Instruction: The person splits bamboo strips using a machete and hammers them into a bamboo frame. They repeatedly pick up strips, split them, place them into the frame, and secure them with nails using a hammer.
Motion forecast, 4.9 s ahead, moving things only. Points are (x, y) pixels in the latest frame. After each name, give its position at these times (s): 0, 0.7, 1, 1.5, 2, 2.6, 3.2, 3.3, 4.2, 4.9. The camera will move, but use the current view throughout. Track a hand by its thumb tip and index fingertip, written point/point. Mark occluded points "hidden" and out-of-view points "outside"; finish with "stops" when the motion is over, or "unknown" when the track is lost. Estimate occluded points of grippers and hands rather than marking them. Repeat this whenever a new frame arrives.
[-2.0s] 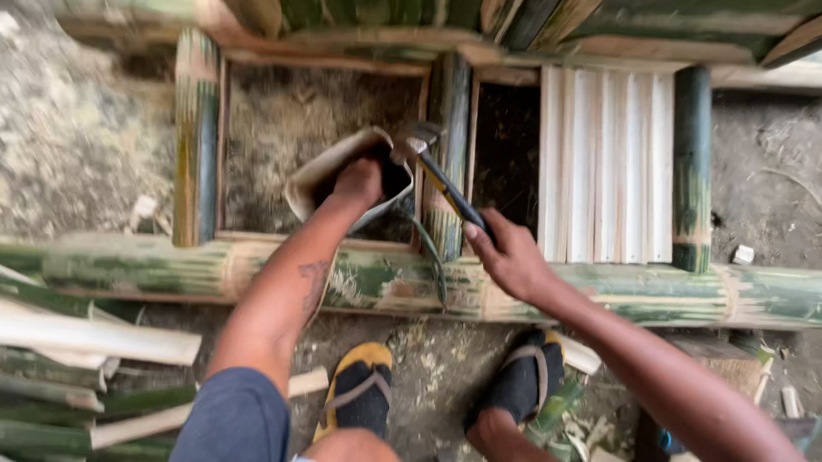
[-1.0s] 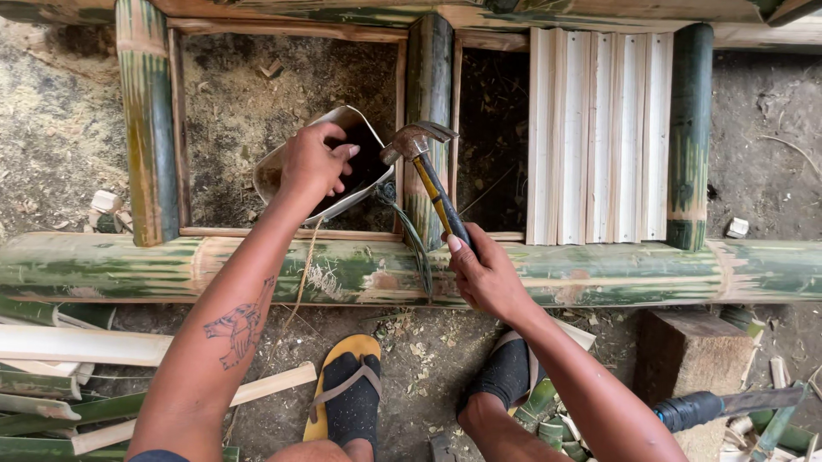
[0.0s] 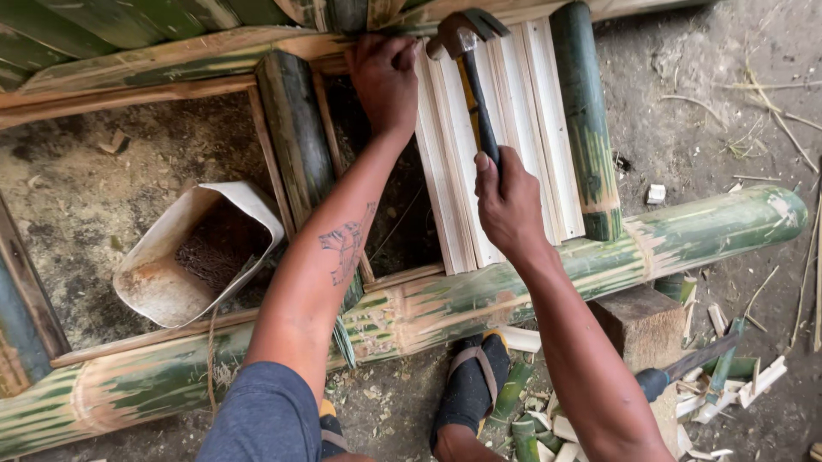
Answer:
claw hammer with yellow and black handle: (478, 103) (490, 111) (489, 107) (460, 79) (514, 82) (472, 75) (358, 222) (317, 241) (291, 301) (509, 323)
left hand: (414, 48)/(410, 48) (447, 86)/(409, 86) (443, 82)/(434, 102) (447, 80)/(436, 113) (449, 81)/(434, 102) (442, 86)/(432, 100) (203, 206)/(205, 207) (191, 223)/(198, 226) (216, 245)/(223, 238) (459, 265)/(466, 256)
right hand: (481, 159)/(480, 172) (491, 166)/(494, 182) (494, 163)/(492, 180) (461, 146)/(465, 159) (487, 145)/(484, 147) (467, 135)/(476, 149) (388, 275)/(402, 284) (359, 303)/(377, 307) (328, 353)/(350, 353) (517, 380)/(520, 380)

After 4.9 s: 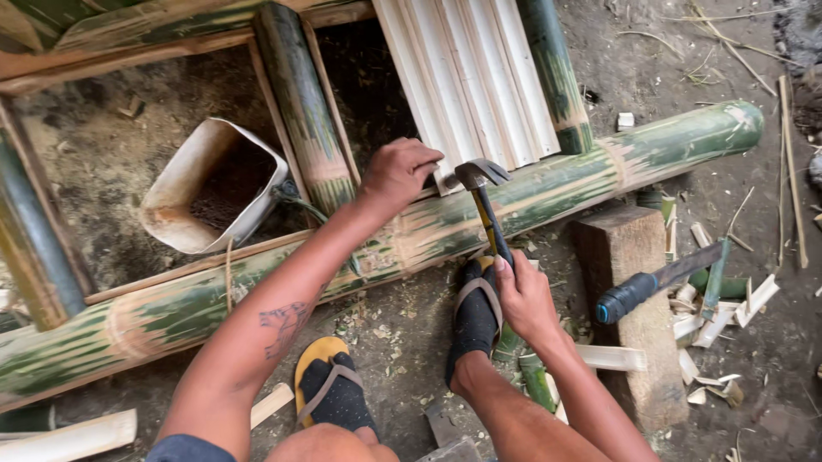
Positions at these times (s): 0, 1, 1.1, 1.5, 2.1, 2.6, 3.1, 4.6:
claw hammer with yellow and black handle: (487, 216) (496, 221) (505, 221) (502, 218) (496, 230) (499, 224) (500, 172) (500, 198)
short pale bamboo slat: (415, 90) (423, 88) (425, 84) (420, 87) (417, 92) (419, 89) (410, 82) (423, 107)
left hand: (436, 165)/(442, 157) (462, 183)/(459, 186) (457, 180)/(458, 185) (450, 139)/(432, 150) (445, 138)/(429, 140) (449, 134)/(442, 135) (426, 159)/(433, 159) (140, 460)/(133, 451)
right hand: (499, 261)/(504, 270) (508, 264)/(514, 267) (512, 263)/(515, 265) (513, 259)/(515, 265) (502, 256)/(506, 255) (500, 255)/(506, 248) (514, 214)/(529, 199) outside

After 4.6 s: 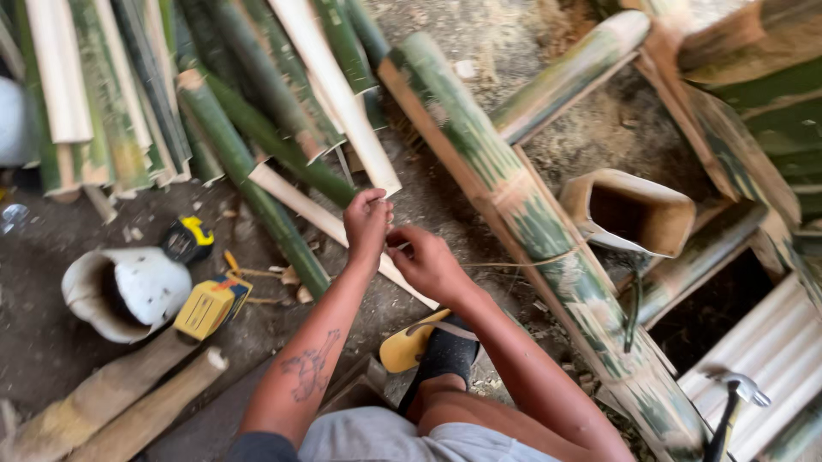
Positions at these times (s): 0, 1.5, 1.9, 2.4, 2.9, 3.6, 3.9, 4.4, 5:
narrow pale bamboo strip: (337, 231) (630, 233) (675, 299) (690, 295) (651, 231) (544, 181) (562, 212) stops
wide bamboo strip, green outside and pale inside: (272, 139) (272, 139) (272, 139) (272, 139) (272, 139) (272, 139) (272, 139) (282, 184) (273, 171)
long bamboo strip, green outside and pale inside: (254, 186) (254, 186) (254, 186) (254, 186) (254, 186) (254, 186) (254, 186) (263, 222) (253, 183)
left hand: (384, 201)/(387, 191) (675, 290)/(714, 261) (729, 357)/(745, 315) (734, 351)/(761, 309) (706, 275)/(736, 215) (435, 193)/(432, 181) (325, 231)/(307, 222) (289, 241)/(271, 238) (272, 206)/(293, 212)
right hand: (392, 252)/(391, 240) (681, 370)/(706, 348) (686, 380)/(712, 380) (703, 372)/(722, 370) (658, 340)/(703, 321) (476, 278)/(468, 255) (358, 279)/(353, 263) (354, 290)/(349, 264) (348, 273)/(360, 248)

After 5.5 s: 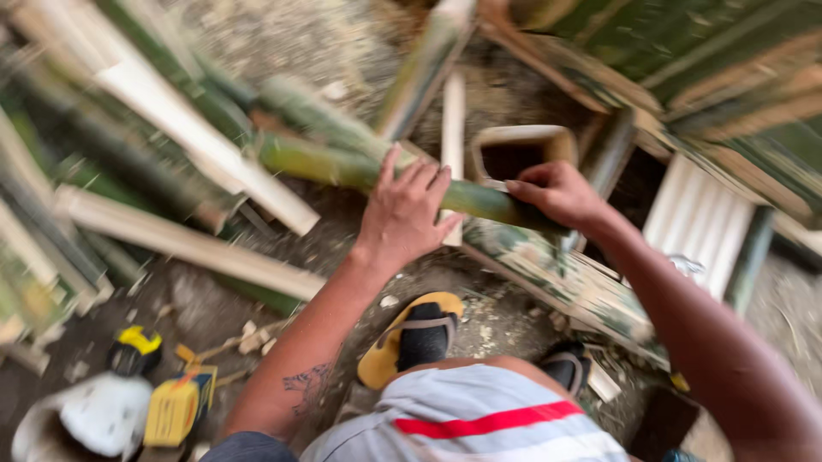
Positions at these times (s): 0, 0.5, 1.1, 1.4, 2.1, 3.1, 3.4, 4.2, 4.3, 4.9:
wide bamboo strip, green outside and pale inside: (411, 184) (639, 224) (625, 221) (613, 189) (605, 203) (610, 200) (600, 201) (602, 210) (602, 211) (655, 250)
left hand: (459, 215)/(449, 168) (678, 195)/(664, 215) (655, 201)/(639, 214) (660, 184)/(646, 163) (639, 207)/(651, 168) (630, 225)/(643, 212) (630, 220)/(641, 207) (601, 240)/(638, 224) (603, 239)/(640, 222) (723, 340)/(714, 292)
right hand: (512, 187)/(517, 197) (640, 297)/(651, 287) (635, 307)/(651, 285) (611, 293)/(630, 266) (596, 287)/(617, 268) (597, 283)/(612, 266) (594, 282)/(608, 264) (602, 290)/(614, 273) (596, 289)/(613, 271) (750, 423)/(732, 406)

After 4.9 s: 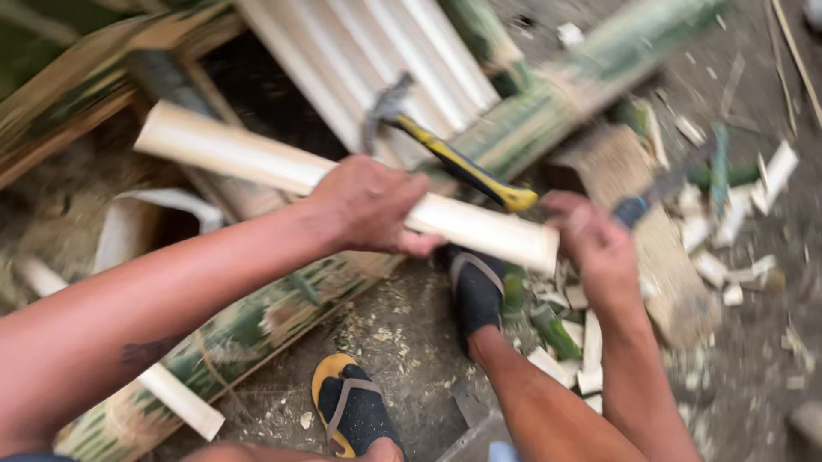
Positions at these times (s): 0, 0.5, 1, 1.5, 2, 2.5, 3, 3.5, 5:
machete with black and blue handle: (661, 190) (638, 210) (640, 199) (639, 195) (626, 202) (617, 182) (622, 186) (608, 196) (603, 196)
wide bamboo strip, green outside and pale inside: (347, 186) (539, 243) (557, 237) (575, 238) (564, 245) (557, 243) (546, 235) (534, 254) (239, 157)
left hand: (440, 247)/(393, 200) (587, 208)/(545, 242) (603, 216)/(559, 240) (606, 238)/(568, 239) (555, 254)/(552, 250) (549, 252)/(544, 249) (536, 248)/(527, 250) (533, 246)/(521, 247) (155, 237)/(148, 232)
right hand: (571, 214)/(553, 202) (622, 261)/(630, 257) (612, 263)/(628, 250) (609, 254)/(623, 248) (607, 257)/(624, 249) (589, 256)/(602, 249) (592, 250)/(609, 247) (584, 256)/(596, 251) (279, 200)/(291, 177)

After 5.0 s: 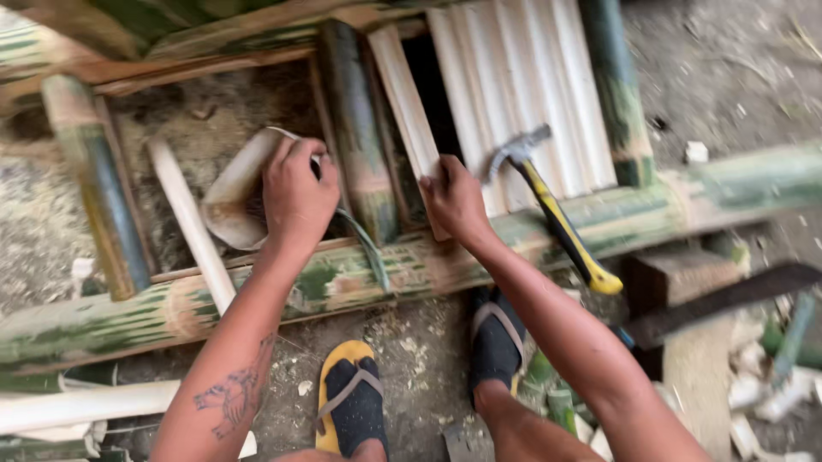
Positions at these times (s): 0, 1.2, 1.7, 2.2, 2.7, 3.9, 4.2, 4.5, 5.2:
claw hammer with yellow and black handle: (550, 212) (499, 148) (436, 67) (432, 60) (448, 55) (431, 54) (424, 65) (419, 114) (379, 216)
wide bamboo strip, green outside and pale inside: (410, 128) (393, 130) (409, 133) (412, 129) (408, 127) (407, 128) (409, 127) (402, 123) (402, 123)
left hand: (326, 160)/(321, 155) (349, 96)/(351, 100) (380, 32)/(378, 31) (384, 36)/(386, 32) (423, 104)/(391, 68) (415, 101)/(388, 67) (416, 103)/(390, 67) (347, 116)/(345, 104) (294, 176)/(297, 178)
right hand: (423, 176)/(438, 162) (473, 174)/(491, 129) (435, 107)/(443, 117) (429, 89)/(443, 107) (446, 97)/(451, 118) (427, 79)/(439, 93) (429, 90)/(444, 106) (425, 146)/(429, 173) (391, 248)/(406, 265)

